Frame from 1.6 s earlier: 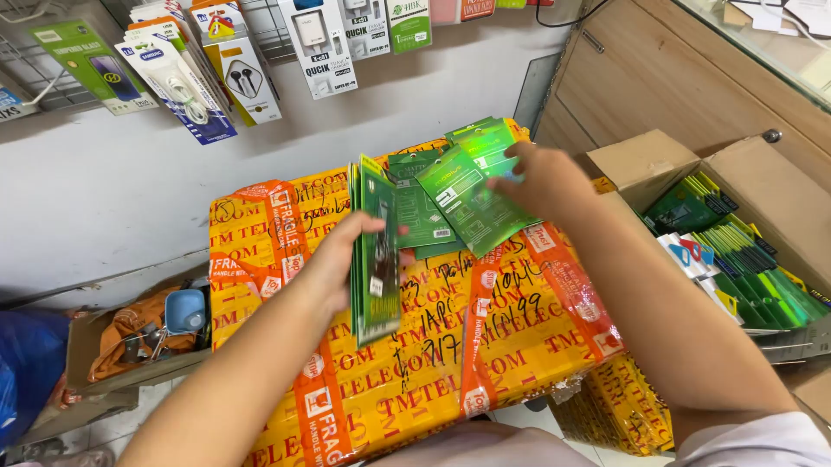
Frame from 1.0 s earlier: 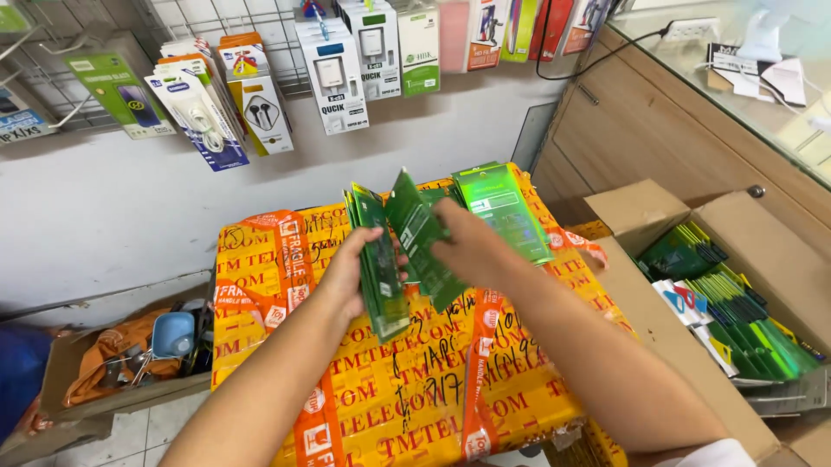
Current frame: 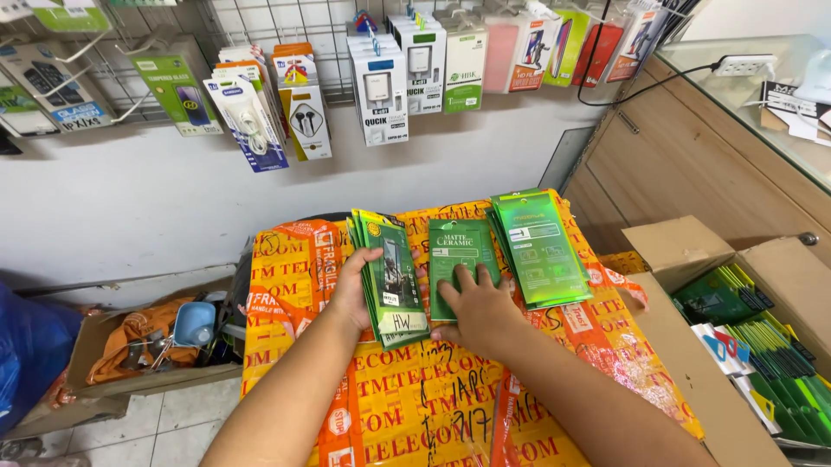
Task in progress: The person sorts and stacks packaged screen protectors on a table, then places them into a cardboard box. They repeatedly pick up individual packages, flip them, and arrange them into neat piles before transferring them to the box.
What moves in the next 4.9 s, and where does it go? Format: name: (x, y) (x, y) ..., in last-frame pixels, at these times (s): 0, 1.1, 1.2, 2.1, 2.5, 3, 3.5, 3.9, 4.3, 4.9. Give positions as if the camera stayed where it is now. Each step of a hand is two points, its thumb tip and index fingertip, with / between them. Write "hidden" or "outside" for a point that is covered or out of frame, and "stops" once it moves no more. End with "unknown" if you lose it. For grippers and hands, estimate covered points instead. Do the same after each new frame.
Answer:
thick stack of green screen protector packages: (390, 276) (399, 285) (397, 284) (397, 277) (406, 284) (412, 278) stops
pile of shiny green screen protector packages: (540, 248) (540, 248) (540, 248) (540, 248) (540, 248) (540, 248) (533, 242) (541, 224) (524, 249) (499, 251)
small pile of dark green screen protector packages: (462, 266) (440, 238) (440, 238) (399, 279) (411, 284) hidden hidden hidden hidden hidden
left hand: (377, 250)/(416, 253) (394, 245)/(419, 247) (394, 245)/(420, 249) (362, 231)/(417, 243) (384, 236)/(419, 246) (400, 244)/(436, 256) (404, 248)/(438, 259) (410, 250)/(442, 256) (408, 248)/(441, 256) (407, 250)/(444, 263)
right hand: (434, 338)/(443, 283) (481, 272)/(505, 234) (484, 269)/(500, 240) (427, 320)/(451, 274) (424, 357)/(422, 280) (459, 296)/(483, 221) (510, 282)/(541, 221) (547, 265)/(563, 219) (547, 266)/(548, 210) (515, 269)/(518, 226)

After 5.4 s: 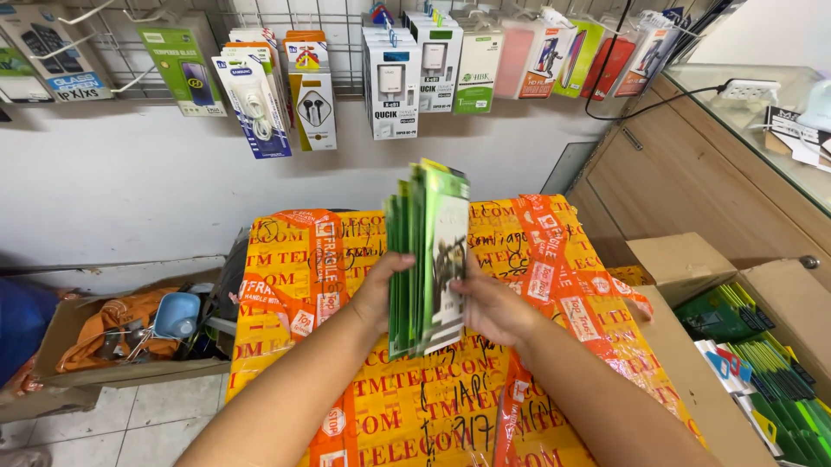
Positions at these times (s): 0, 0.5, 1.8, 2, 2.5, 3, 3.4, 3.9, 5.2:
thick stack of green screen protector packages: (422, 263) (445, 245) (451, 270) (443, 275) (449, 279) (446, 261) (448, 256) (440, 255) outside
left hand: (410, 258)/(441, 257) (459, 276)/(409, 202) (419, 236)/(439, 228) (408, 244)/(426, 232) (421, 242)/(424, 241) (439, 264)/(422, 238) (446, 270)/(422, 237) (439, 259)/(420, 233) outside
right hand: (456, 283)/(450, 240) (456, 282)/(476, 222) (448, 304)/(494, 230) (447, 298)/(503, 228) (446, 303)/(484, 228) (443, 289)/(454, 255) (441, 315)/(445, 262) (436, 302)/(448, 246) outside/(2, 239)

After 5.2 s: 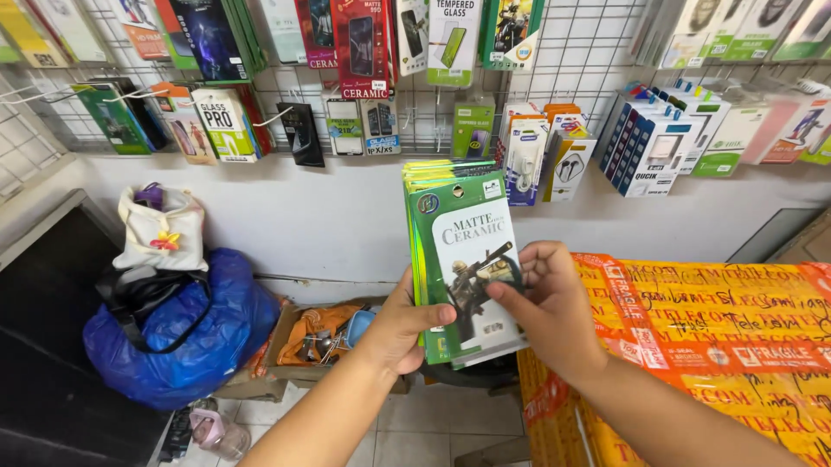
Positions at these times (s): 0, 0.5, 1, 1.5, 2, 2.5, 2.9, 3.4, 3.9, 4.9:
thick stack of green screen protector packages: (461, 263) (460, 180) (444, 110) (448, 91) (455, 93) (458, 91) (457, 94) (445, 76) (452, 74) (445, 62)
green and white Matte Ceramic package: (474, 266) (505, 178) (543, 14) outside outside outside outside outside hidden hidden
green Mobius Ceramic package: hidden hidden (452, 127) (452, 106) (458, 108) (462, 105) (473, 106) (543, 36) (533, 21) (533, 21)
green and white Matte Ceramic package: hidden hidden hidden hidden hidden hidden hidden (448, 81) (453, 82) (567, 21)
left hand: (455, 311)/(455, 261) (479, 214)/(469, 184) (449, 142)/(442, 112) (442, 123)/(444, 96) (446, 123)/(452, 98) (448, 123)/(455, 93) (453, 121)/(458, 95) (445, 103)/(447, 82) (448, 104)/(449, 83) (444, 96)/(444, 73)
right hand: (494, 288)/(519, 258) (488, 235)/(525, 153) (515, 65)/outside (511, 48)/outside (512, 42)/outside (533, 38)/outside (488, 89)/(508, 86) (559, 14)/(580, 5) (545, 11)/(573, 1) (581, 27)/(596, 21)

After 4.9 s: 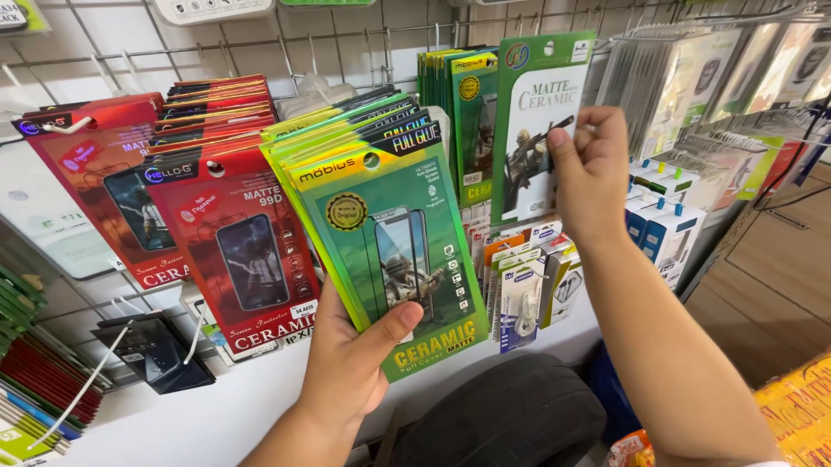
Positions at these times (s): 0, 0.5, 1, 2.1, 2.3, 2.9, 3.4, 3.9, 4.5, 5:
green and white Matte Ceramic package: (539, 127) (479, 122) (479, 122) hidden hidden hidden hidden hidden hidden hidden
green Mobius Ceramic package: (396, 253) (410, 257) (510, 188) (459, 111) (459, 111) hidden hidden hidden hidden hidden
green Mobius Ceramic package: hidden hidden (406, 250) (449, 244) (529, 171) (486, 126) hidden hidden hidden hidden
green Mobius Ceramic package: hidden hidden hidden hidden (421, 253) (419, 258) (500, 184) (482, 137) (482, 94) hidden
green Mobius Ceramic package: hidden hidden hidden hidden hidden hidden (380, 243) (392, 248) (488, 211) (497, 149)
left hand: (413, 310)/(385, 254) (424, 311)/(392, 250) (414, 303)/(384, 252) (435, 315)/(399, 253) (419, 299)/(389, 252) (419, 305)/(385, 252) (395, 297)/(381, 258) (407, 304)/(386, 265) (433, 297)/(413, 253) (431, 302)/(414, 260)
right hand: (555, 130)/(572, 120) (522, 147)/(527, 153) (532, 165)/(552, 140) (466, 255)/(479, 192) (537, 173)/(562, 122) (512, 138)/(550, 86) (515, 134)/(537, 104) (499, 102)/(534, 74) (501, 177)/(524, 155) (522, 109)/(542, 95)

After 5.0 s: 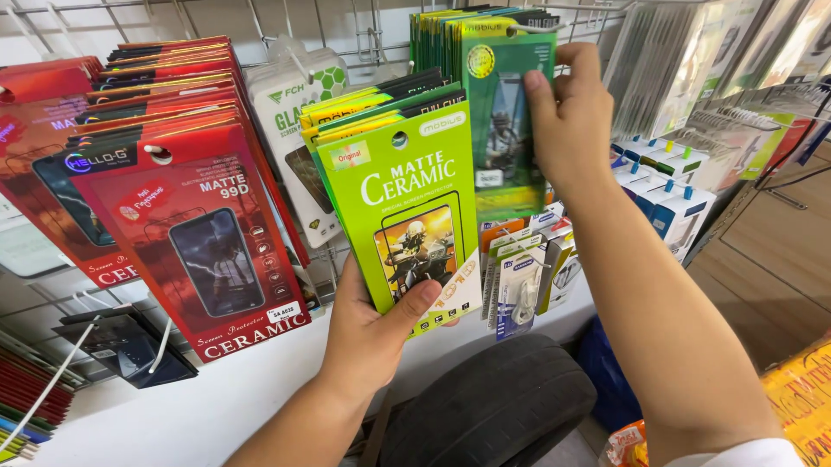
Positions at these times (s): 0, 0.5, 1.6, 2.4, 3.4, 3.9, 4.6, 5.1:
thick stack of green screen protector packages: (400, 211) (398, 215) (398, 218) (402, 215) (408, 221) (420, 225) (385, 229) (398, 226)
green Mobius Ceramic package: (506, 117) (496, 77) hidden hidden hidden hidden hidden hidden
lime green Matte Ceramic package: (409, 223) (408, 226) (493, 86) (493, 86) hidden hidden hidden hidden
green Mobius Ceramic package: hidden hidden (405, 228) (546, 103) (483, 88) hidden hidden hidden
green Mobius Ceramic package: hidden hidden hidden (408, 220) (552, 134) (538, 103) (511, 38) hidden
green and white Matte Ceramic A83 package: hidden hidden hidden hidden (406, 230) (418, 237) (480, 192) (552, 100)
left hand: (432, 286)/(414, 239) (432, 291)/(406, 236) (424, 294)/(407, 249) (414, 279)/(410, 247) (422, 288)/(410, 242) (427, 292)/(417, 247) (410, 289)/(404, 251) (408, 291)/(403, 253)
right hand: (537, 71)/(561, 56) (429, 215)/(476, 137) (562, 83)/(577, 74) (577, 69)/(576, 42) (590, 97)/(582, 88) (562, 74)/(558, 68) (504, 165)/(503, 145) (566, 85)/(565, 77)

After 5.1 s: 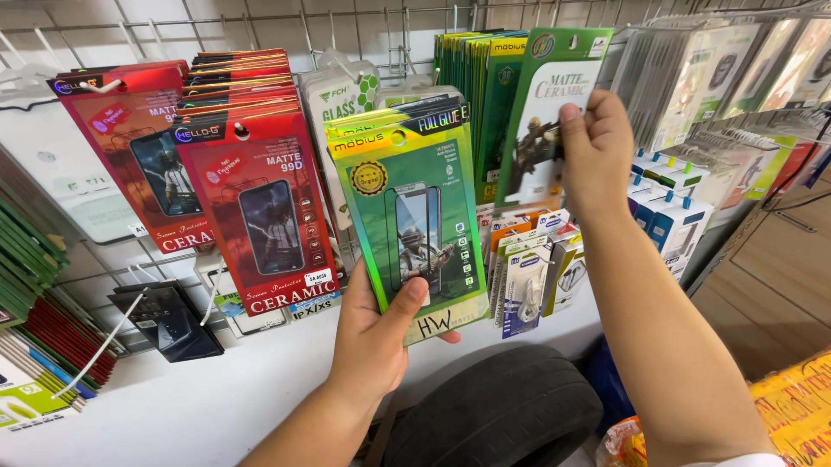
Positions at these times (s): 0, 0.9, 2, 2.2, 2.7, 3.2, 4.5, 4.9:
thick stack of green screen protector packages: (410, 223) (380, 209) (417, 228) (418, 230) (417, 230) (407, 225) (429, 227) (442, 228)
green and white Matte Ceramic A83 package: (552, 117) (507, 67) (507, 67) hidden hidden hidden hidden hidden
green Mobius package labeled HW: (415, 231) (471, 210) (539, 146) (533, 137) (519, 100) (519, 100) hidden hidden
green Mobius Ceramic package: hidden hidden (424, 233) (424, 235) (440, 239) (555, 128) (511, 114) hidden
green Mobius package labeled A11: hidden hidden hidden hidden hidden (412, 231) (574, 126) (528, 128)
left hand: (417, 281)/(414, 248) (414, 274)/(414, 241) (427, 293)/(417, 257) (428, 292)/(418, 259) (439, 298)/(427, 255) (419, 289)/(415, 256) (429, 284)/(430, 255) (439, 285)/(444, 257)
right hand: (567, 105)/(566, 98) (492, 182)/(488, 159) (564, 112)/(562, 106) (576, 84)/(574, 73) (464, 225)/(505, 215) (589, 97)/(603, 104) (612, 112)/(635, 85) (555, 118)/(577, 83)

